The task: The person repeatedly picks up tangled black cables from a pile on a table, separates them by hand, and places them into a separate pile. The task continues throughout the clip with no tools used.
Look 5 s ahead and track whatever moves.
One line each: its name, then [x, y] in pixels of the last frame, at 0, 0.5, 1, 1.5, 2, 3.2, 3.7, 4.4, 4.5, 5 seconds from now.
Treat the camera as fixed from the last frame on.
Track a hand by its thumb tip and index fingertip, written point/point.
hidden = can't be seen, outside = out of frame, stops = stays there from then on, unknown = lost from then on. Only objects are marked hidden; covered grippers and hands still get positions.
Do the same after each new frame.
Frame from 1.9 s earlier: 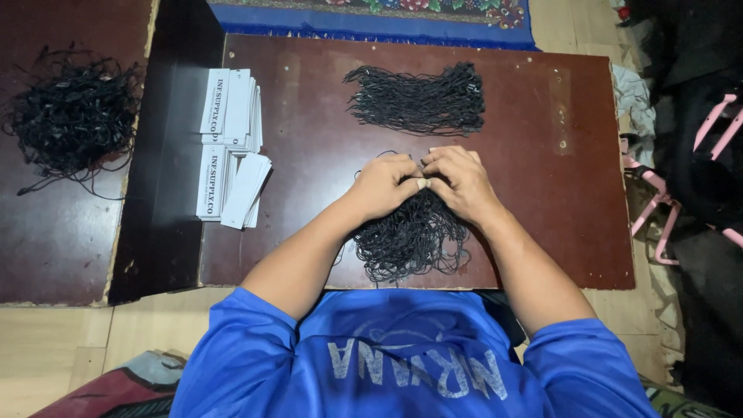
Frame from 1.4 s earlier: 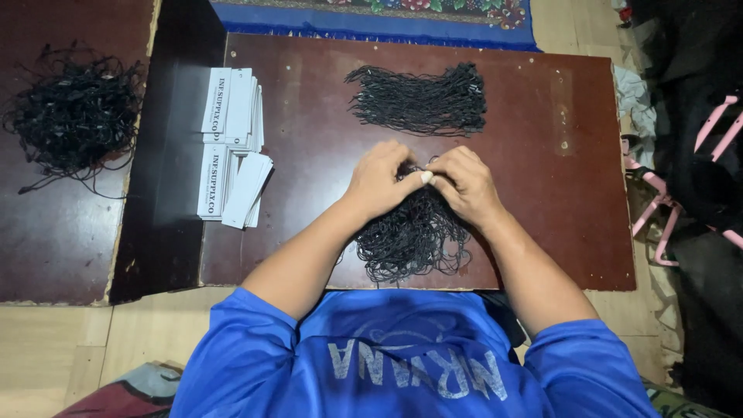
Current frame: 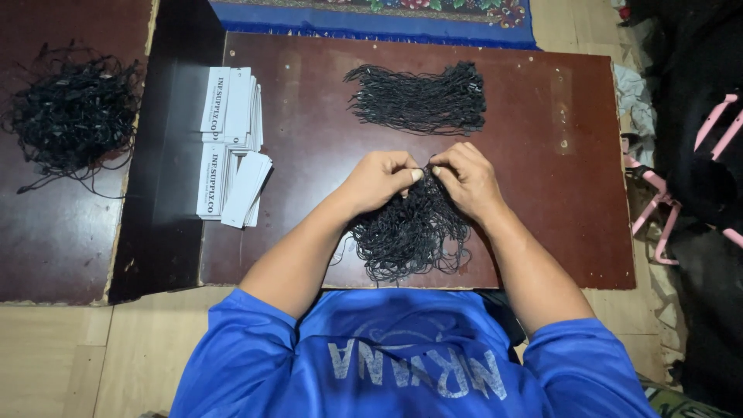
thin black cable: [426, 170] [426, 166] [421, 163] [423, 164] [418, 135] [415, 142] stops
left hand: [416, 176]/[421, 178] [417, 170]/[422, 172] [408, 154]/[414, 156] [405, 156]/[413, 156] [371, 124]/[374, 127] [363, 142]/[357, 139] [359, 148]/[361, 151] [359, 149]/[368, 144] stops
right hand: [434, 167]/[432, 163] [435, 167]/[433, 162] [435, 166]/[434, 160] [438, 164]/[434, 158] [464, 147]/[463, 142] [467, 153]/[468, 147] [478, 156]/[468, 155] stops

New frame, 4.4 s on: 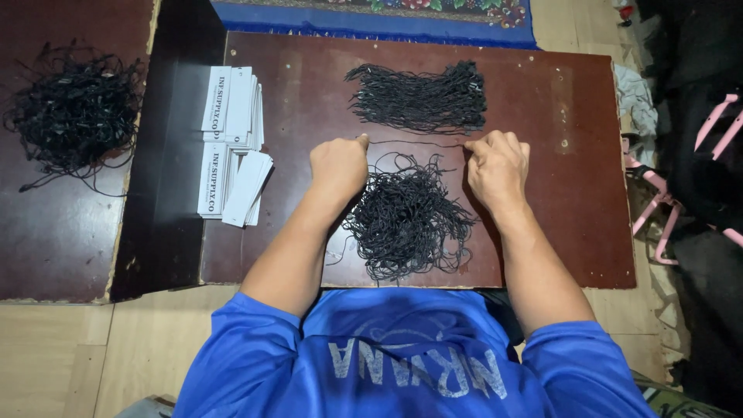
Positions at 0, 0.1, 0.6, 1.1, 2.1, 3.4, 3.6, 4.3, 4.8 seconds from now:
left hand: [359, 148]/[368, 144] [357, 150]/[368, 140] [355, 150]/[368, 138] [355, 147]/[366, 133] [364, 143]/[362, 121] [372, 140]/[366, 131] [374, 138]/[366, 118] [387, 150]/[376, 126] [395, 144]/[378, 120]
right hand: [478, 155]/[467, 151] [478, 155]/[468, 150] [479, 155]/[469, 150] [471, 153]/[470, 144] [461, 152]/[469, 134] [452, 153]/[459, 139] [447, 150]/[460, 133] [452, 154]/[466, 134] [453, 154]/[465, 129]

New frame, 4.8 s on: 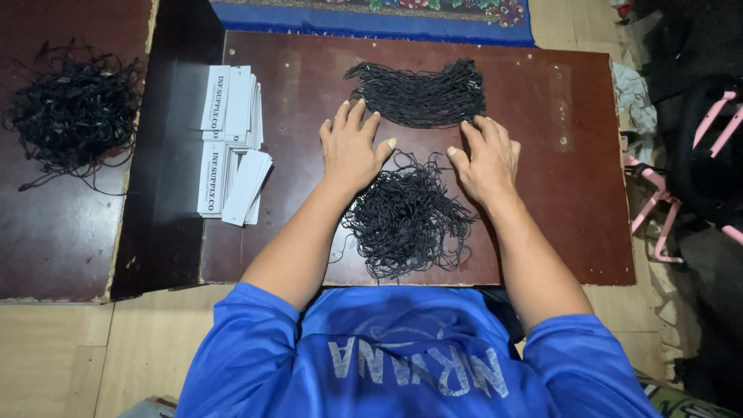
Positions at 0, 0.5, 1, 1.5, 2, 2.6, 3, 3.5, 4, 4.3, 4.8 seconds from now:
left hand: [393, 142]/[377, 118] [396, 147]/[385, 128] [395, 150]/[385, 124] [392, 147]/[381, 126] [404, 165]/[401, 142] [402, 163]/[398, 141] [401, 164]/[398, 140] [402, 164]/[399, 141] [395, 163]/[398, 144] [396, 162]/[397, 146] [394, 158]/[395, 138]
right hand: [451, 151]/[464, 127] [452, 152]/[460, 131] [439, 157]/[446, 135] [435, 164]/[441, 140] [439, 159]/[442, 141] [439, 161]/[442, 142] [440, 161]/[442, 142] [440, 161]/[442, 142] [443, 160]/[443, 144] [445, 159]/[445, 151] [444, 158]/[443, 141]

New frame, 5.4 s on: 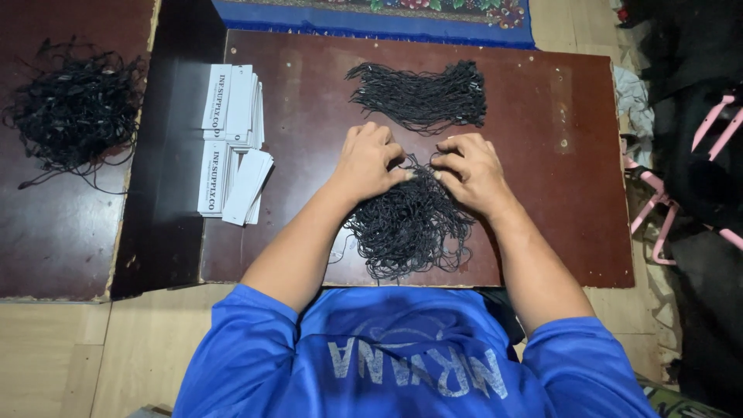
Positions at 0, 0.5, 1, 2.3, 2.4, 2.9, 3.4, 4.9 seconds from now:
thin black cable: hidden hidden hidden [440, 173] [441, 173] [432, 178] [443, 162] [420, 135]
left hand: [408, 177]/[397, 162] [413, 194]/[401, 175] [404, 162]/[404, 159] [423, 201]/[420, 202] [417, 205]/[417, 208] [418, 166]/[418, 141] [415, 190]/[415, 189] [365, 127]/[364, 114]
right hand: [436, 173]/[436, 165] [432, 180]/[438, 171] [438, 168]/[444, 172] [455, 158]/[458, 160] [458, 158]/[463, 161] [441, 180]/[439, 178] [469, 152]/[462, 141] [480, 135]/[475, 126]

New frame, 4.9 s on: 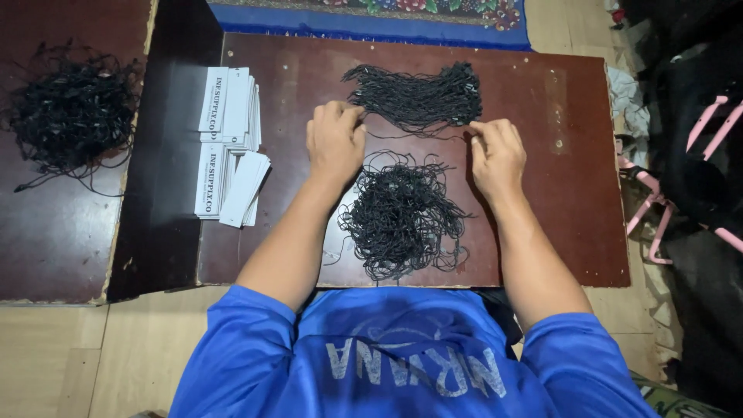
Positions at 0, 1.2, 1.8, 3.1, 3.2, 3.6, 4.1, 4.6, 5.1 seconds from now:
left hand: [362, 128]/[360, 116] [410, 162]/[407, 140] [397, 152]/[393, 138] [417, 159]/[410, 135] [411, 156]/[405, 132] [400, 154]/[399, 144] [382, 170]/[381, 167] [388, 174]/[385, 173] [404, 164]/[412, 155]
right hand: [477, 136]/[472, 126] [422, 164]/[425, 139] [466, 154]/[458, 145] [446, 151]/[443, 138] [439, 157]/[434, 144] [442, 159]/[436, 149] [421, 184]/[418, 179] [421, 187]/[418, 180] [431, 169]/[427, 164]

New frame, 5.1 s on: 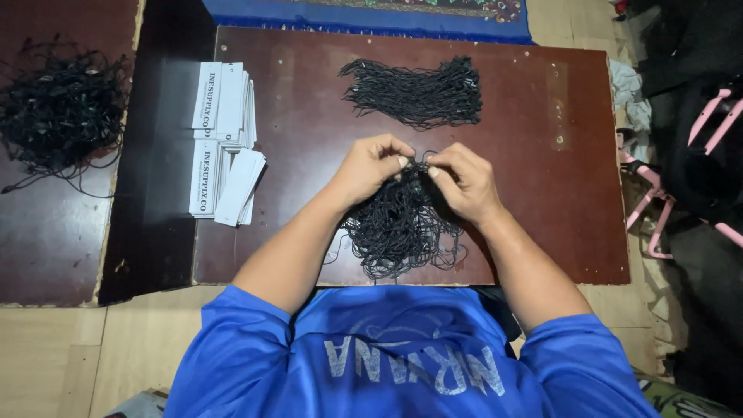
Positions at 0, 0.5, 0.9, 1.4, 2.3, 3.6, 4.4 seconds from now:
thin black cable: [419, 164] [416, 169] [420, 165] [423, 163] [419, 156] [433, 151] [423, 163]
left hand: [403, 162]/[411, 153] [410, 169]/[416, 156] [397, 156]/[410, 142] [406, 169]/[408, 169] [388, 163]/[387, 180] [407, 163]/[403, 166] [402, 179]/[398, 186]
right hand: [431, 168]/[426, 162] [417, 174]/[418, 169] [430, 166]/[430, 162] [439, 165]/[444, 162] [454, 151]/[451, 148] [465, 141]/[464, 141] [436, 161]/[441, 163]

